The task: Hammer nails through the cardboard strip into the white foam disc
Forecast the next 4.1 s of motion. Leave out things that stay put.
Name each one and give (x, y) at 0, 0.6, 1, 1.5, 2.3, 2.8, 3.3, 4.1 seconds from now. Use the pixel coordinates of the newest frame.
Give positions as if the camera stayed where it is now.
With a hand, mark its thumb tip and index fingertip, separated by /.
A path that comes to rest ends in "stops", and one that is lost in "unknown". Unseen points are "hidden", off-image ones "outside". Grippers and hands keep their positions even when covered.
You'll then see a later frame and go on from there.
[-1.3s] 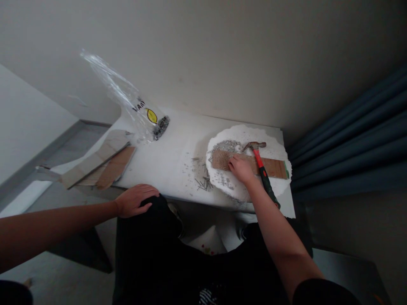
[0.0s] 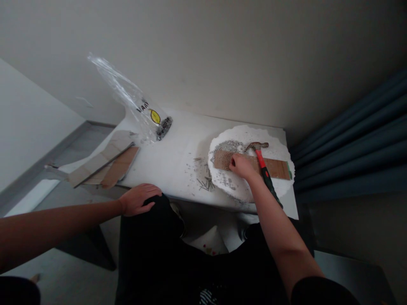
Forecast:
left hand: (154, 203)/(162, 198) (154, 203)/(161, 198) (154, 203)/(161, 198) (154, 203)/(161, 198) (157, 202)/(162, 198) (160, 203)/(165, 198) (170, 201)/(172, 197) (202, 186)/(204, 179)
right hand: (231, 164)/(231, 164) (231, 164)/(232, 164) (231, 164)/(232, 164) (231, 164)/(231, 166) (235, 162)/(234, 163) (236, 162)/(235, 163) (204, 186)/(206, 187) (220, 180)/(221, 167)

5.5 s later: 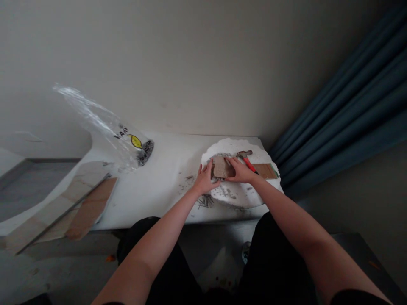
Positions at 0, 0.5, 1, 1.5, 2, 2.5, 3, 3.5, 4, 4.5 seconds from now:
brown cardboard strip: (244, 169) (244, 168) (242, 168) (242, 170) (236, 170) stops
left hand: (219, 182)/(211, 157) (220, 179)/(216, 167) (221, 181)/(216, 169) (223, 183)/(224, 170) (218, 183)/(213, 157) (216, 181)/(217, 158) stops
right hand: (226, 179)/(223, 157) (226, 178)/(224, 155) (227, 177)/(228, 154) (231, 179)/(225, 168) stops

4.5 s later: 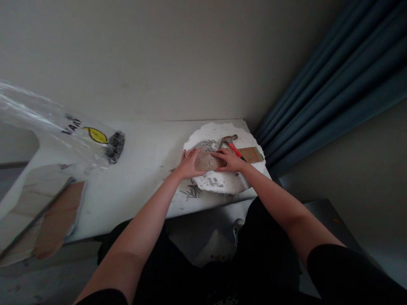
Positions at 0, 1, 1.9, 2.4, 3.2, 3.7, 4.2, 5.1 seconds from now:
small metal nail: hidden hidden hidden (194, 173) (202, 153) (210, 161) stops
left hand: (205, 173)/(203, 149) (214, 174)/(214, 160) (181, 191)/(181, 193) (197, 178)/(195, 177) (200, 152)/(202, 153) (210, 163)/(211, 157) (212, 162)/(212, 161) (212, 161)/(212, 161)
right hand: (216, 172)/(210, 154) (215, 172)/(212, 162) (237, 161)/(239, 156) (240, 167)/(242, 157) (222, 171)/(218, 160) (216, 178)/(211, 166) (221, 175)/(214, 166) (222, 175)/(215, 166)

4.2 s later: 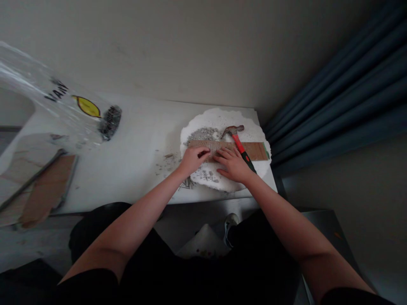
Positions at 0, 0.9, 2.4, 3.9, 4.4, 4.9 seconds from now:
claw hammer with red and black handle: (243, 152) (243, 152) (242, 175) (231, 180) (234, 178) (229, 182)
right hand: (219, 169)/(213, 159) (220, 169)/(213, 158) (239, 193)/(243, 165) (231, 200)/(230, 174) (234, 198)/(233, 172) (230, 201)/(229, 176)

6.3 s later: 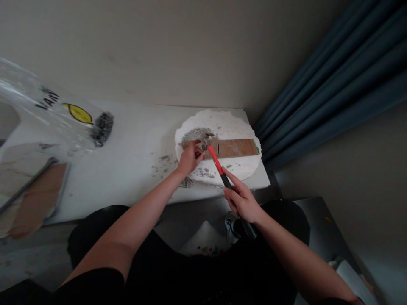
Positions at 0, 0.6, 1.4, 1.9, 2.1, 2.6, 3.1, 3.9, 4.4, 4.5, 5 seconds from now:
claw hammer with red and black handle: (223, 175) (223, 175) (230, 171) (222, 174) (225, 173) (226, 173) (220, 175) (225, 173) (234, 167) (237, 166) (239, 166)
left hand: (204, 153)/(201, 143) (203, 154)/(201, 142) (204, 152)/(203, 152) (203, 152)/(202, 153) (204, 152)/(203, 152) (203, 152)/(203, 153) (203, 153)/(202, 154) (197, 154)/(198, 145) (188, 141)/(187, 135) (177, 138)/(174, 132) (184, 178)/(185, 176)
right hand: (225, 189)/(223, 168) (224, 190)/(223, 169) (231, 187)/(231, 164) (224, 190)/(222, 169) (224, 189)/(222, 168) (225, 189)/(225, 167) (223, 190)/(221, 169) (224, 190)/(223, 168) (233, 183)/(234, 160) (235, 177)/(237, 158) (236, 175)/(238, 158)

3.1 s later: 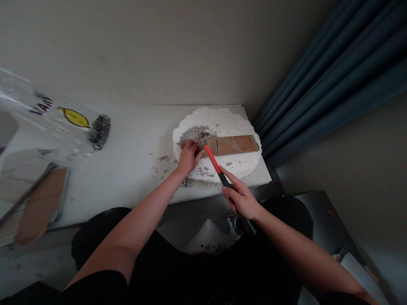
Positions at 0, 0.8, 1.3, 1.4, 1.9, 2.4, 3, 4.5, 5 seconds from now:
claw hammer with red and black handle: (220, 173) (225, 171) (233, 164) (236, 163) stops
left hand: (202, 151)/(201, 153) (196, 152)/(197, 143) (186, 140)/(185, 133) (175, 138)/(172, 131) (184, 177)/(185, 175) (186, 176)/(185, 175) (189, 179)/(187, 176) (200, 147)/(201, 146) (202, 148)/(203, 147)
right hand: (223, 188)/(221, 167) (224, 187)/(223, 166) (233, 180)/(233, 157) (235, 175)/(236, 155) stops

